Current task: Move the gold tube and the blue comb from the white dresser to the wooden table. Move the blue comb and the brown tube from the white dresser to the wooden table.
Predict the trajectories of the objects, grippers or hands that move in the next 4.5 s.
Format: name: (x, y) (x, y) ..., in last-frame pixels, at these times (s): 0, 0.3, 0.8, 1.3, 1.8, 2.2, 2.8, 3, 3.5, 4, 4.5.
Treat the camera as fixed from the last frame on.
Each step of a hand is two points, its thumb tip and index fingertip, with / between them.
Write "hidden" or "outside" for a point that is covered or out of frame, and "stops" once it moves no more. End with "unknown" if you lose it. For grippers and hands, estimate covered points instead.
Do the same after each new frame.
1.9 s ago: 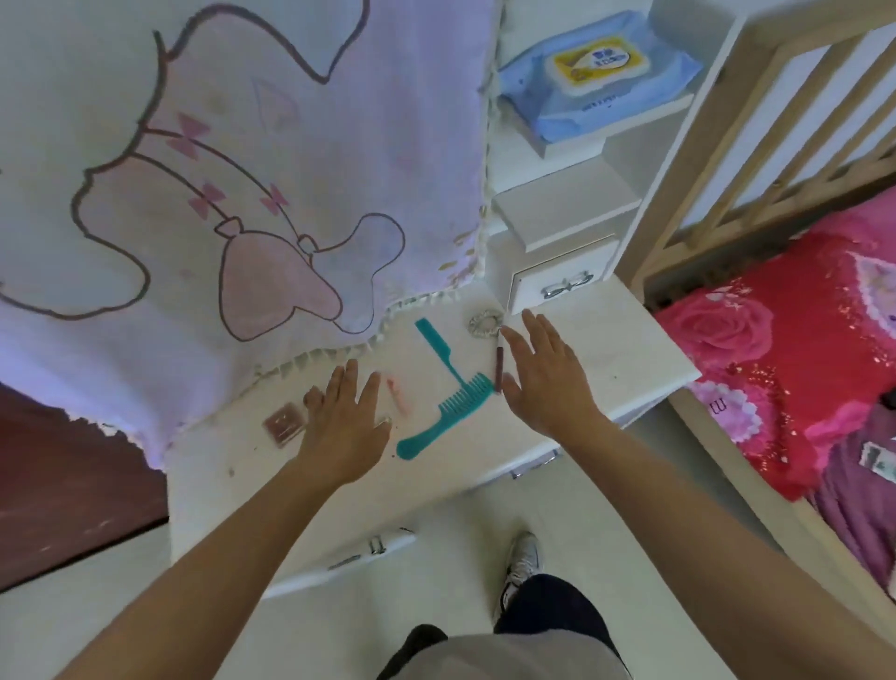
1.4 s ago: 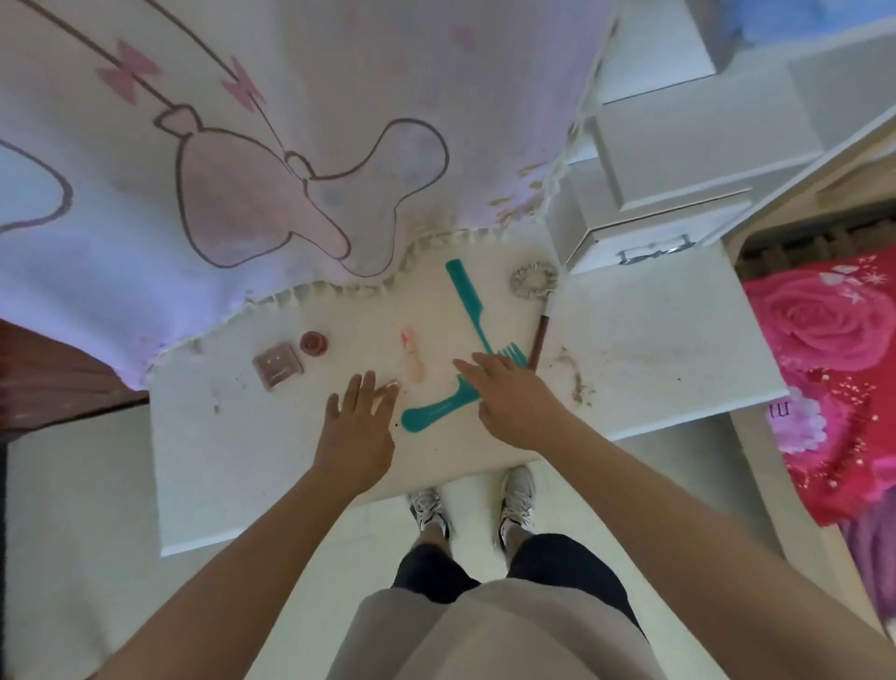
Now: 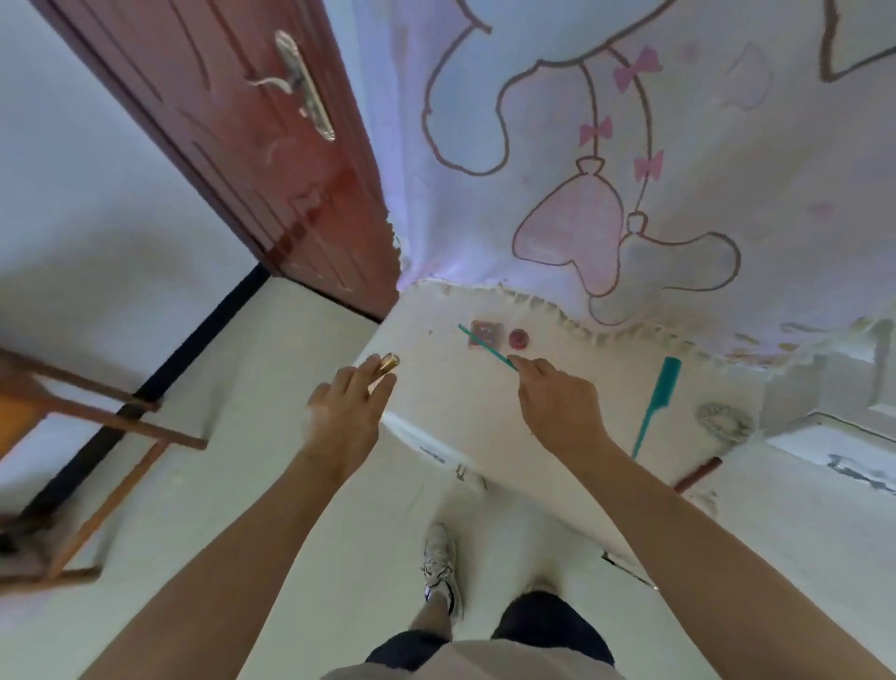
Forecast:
gold tube: (384, 366) (141, 464) outside outside outside outside outside outside outside hidden hidden
teal wide-tooth comb: (493, 351) (298, 392) outside outside outside outside outside outside outside outside hidden
left hand: (354, 406)/(382, 384) (142, 499)/(170, 455) outside outside outside outside outside outside outside outside outside
right hand: (532, 390)/(520, 363) (352, 413)/(334, 394) outside outside outside outside outside outside outside outside outside

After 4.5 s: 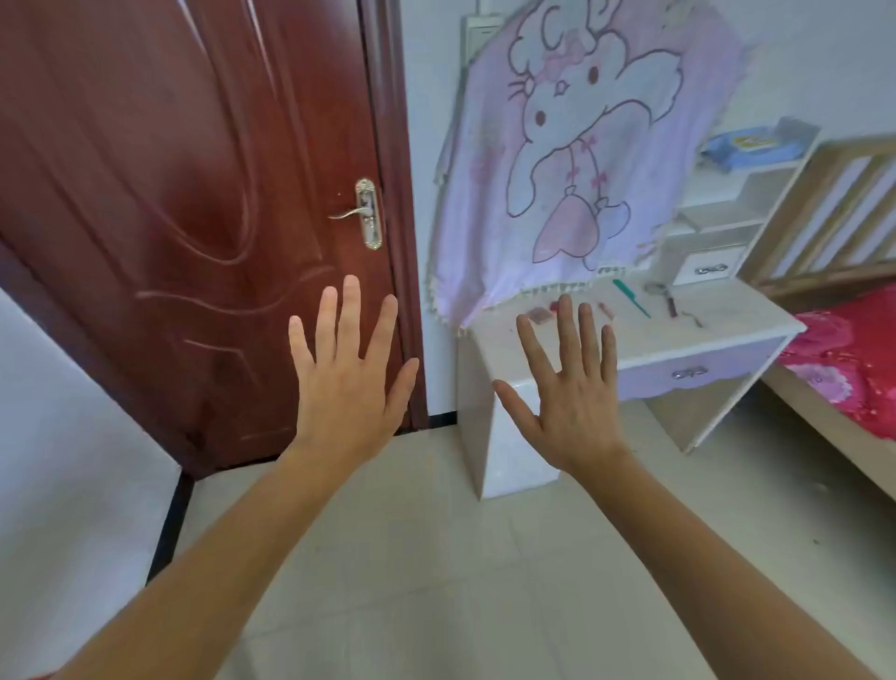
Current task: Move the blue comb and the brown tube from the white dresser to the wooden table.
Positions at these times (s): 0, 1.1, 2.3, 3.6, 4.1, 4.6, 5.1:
teal rat-tail comb: (630, 296) (630, 296) (644, 291) (650, 251) (657, 343) outside outside
brown tube with white cap: (671, 304) (671, 304) (679, 297) (668, 251) (618, 305) (546, 622) outside
left hand: (404, 360)/(383, 302) (702, 226)/(695, 196) (647, 305)/(643, 301) (646, 278)/(641, 263) (661, 407)/(640, 376) outside outside
right hand: (506, 378)/(531, 316) (764, 248)/(790, 221) (687, 305)/(682, 309) (672, 263)/(661, 255) (614, 319)/(602, 308) (522, 607)/(501, 622) outside

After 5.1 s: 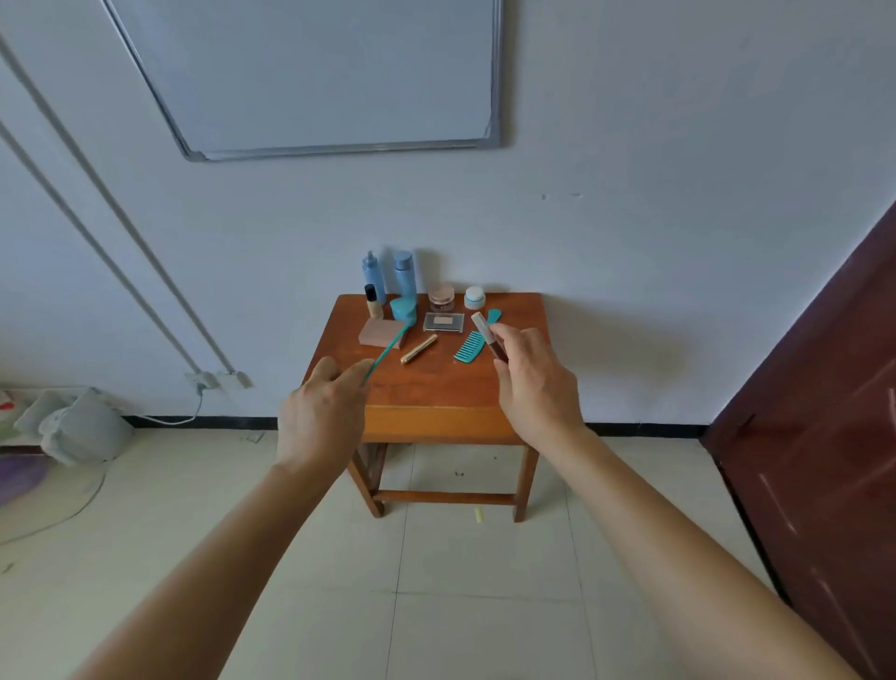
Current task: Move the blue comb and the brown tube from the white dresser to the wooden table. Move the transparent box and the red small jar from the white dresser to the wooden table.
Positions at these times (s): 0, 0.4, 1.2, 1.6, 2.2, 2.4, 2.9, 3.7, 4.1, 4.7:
teal rat-tail comb: (384, 353) (360, 316) (371, 362) (375, 369) stops
brown tube with white cap: (490, 336) (438, 291) (437, 356) stops
left hand: (356, 392)/(366, 368) (348, 329)/(358, 314) (374, 377)/(381, 353) (378, 362)/(384, 334) (440, 133)/(441, 101) (506, 143)/(511, 100) outside unknown
right hand: (498, 364)/(494, 325) (440, 304)/(438, 277) (432, 350)/(438, 342) (440, 336)/(446, 335) (514, 167)/(548, 132) (572, 198)/(620, 155) outside unknown

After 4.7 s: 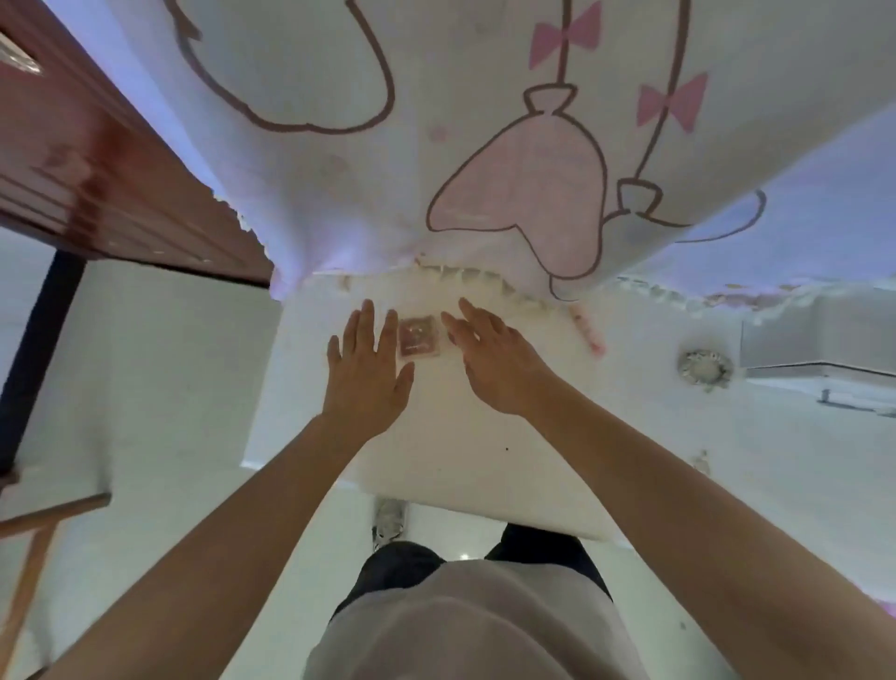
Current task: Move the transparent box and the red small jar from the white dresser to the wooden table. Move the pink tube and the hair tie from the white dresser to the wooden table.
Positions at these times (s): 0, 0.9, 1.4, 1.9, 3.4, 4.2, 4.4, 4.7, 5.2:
small transparent square box: (417, 336) (268, 404) outside outside outside hidden hidden hidden hidden
small red jar: (426, 335) (358, 343) outside outside outside outside outside hidden hidden
left hand: (407, 361)/(386, 309) (286, 432)/(265, 403) outside outside outside outside outside unknown
right hand: (475, 356)/(451, 306) (364, 354)/(361, 341) outside outside outside outside outside unknown

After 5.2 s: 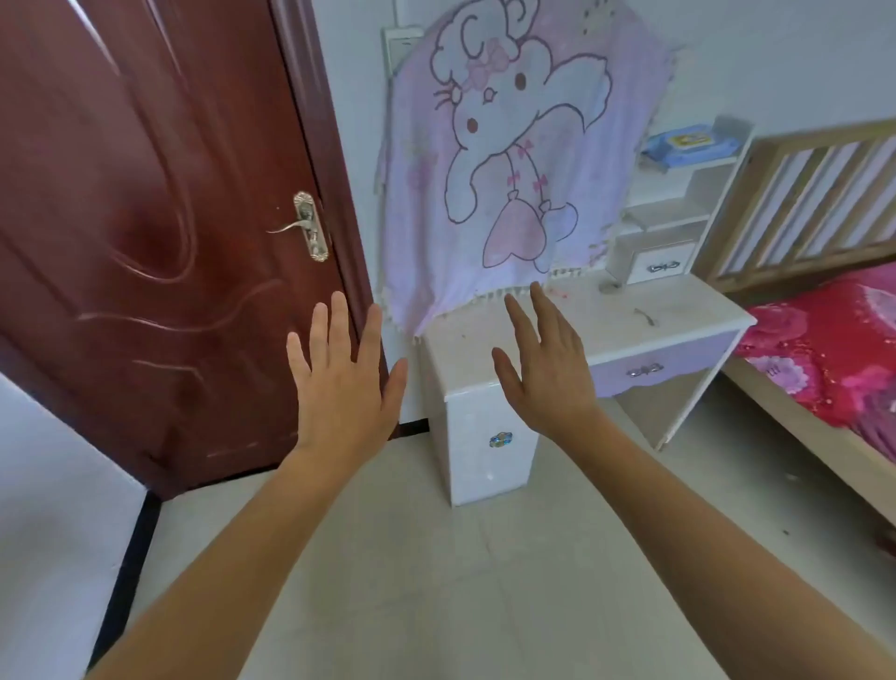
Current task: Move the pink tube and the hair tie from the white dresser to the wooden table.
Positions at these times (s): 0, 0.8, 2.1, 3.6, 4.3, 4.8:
pink tube: (557, 293) (557, 293) (554, 306) (406, 461) outside outside
beige scrunchie hair tie: (610, 286) (610, 286) (610, 306) (381, 350) outside outside
left hand: (396, 362)/(369, 315) (570, 275)/(567, 252) (561, 317)/(561, 314) (392, 513)/(377, 512) outside outside
right hand: (502, 351)/(516, 302) (636, 279)/(648, 259) (614, 315)/(603, 306) (383, 373)/(370, 379) outside outside

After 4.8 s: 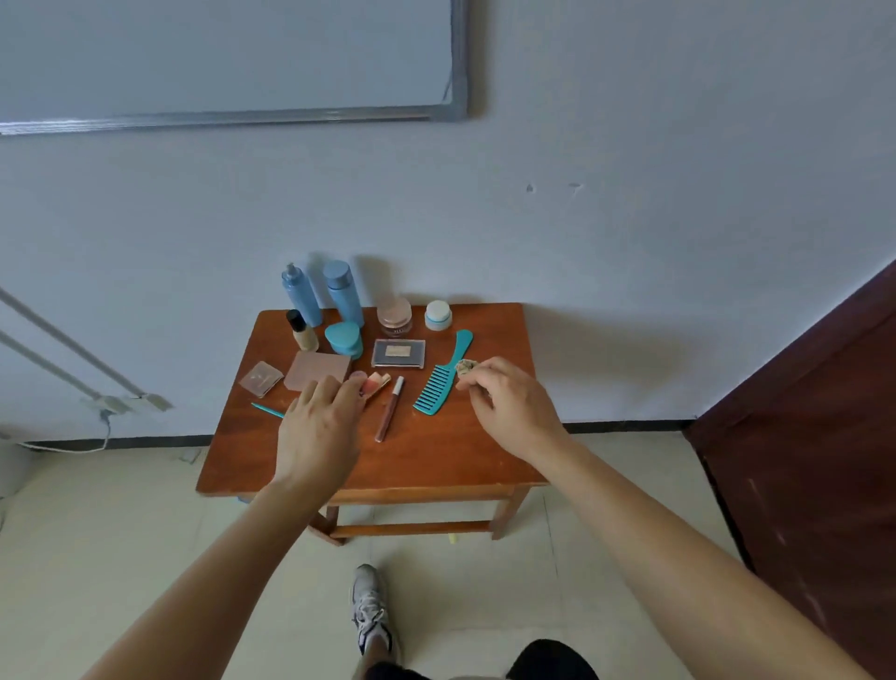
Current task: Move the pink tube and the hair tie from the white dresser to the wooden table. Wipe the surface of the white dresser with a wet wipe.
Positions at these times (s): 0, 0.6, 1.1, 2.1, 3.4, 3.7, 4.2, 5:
pink tube: (370, 387) (370, 379) (379, 407) (316, 367) hidden hidden hidden hidden
beige scrunchie hair tie: (466, 369) (445, 369) (464, 395) (403, 345) hidden hidden hidden hidden
left hand: (354, 415)/(360, 383) (366, 393)/(372, 376) (376, 416)/(373, 402) (460, 214)/(467, 156) unknown
right hand: (468, 393)/(461, 383) (443, 390)/(448, 375) (448, 428)/(449, 405) (595, 289)/(669, 249) unknown

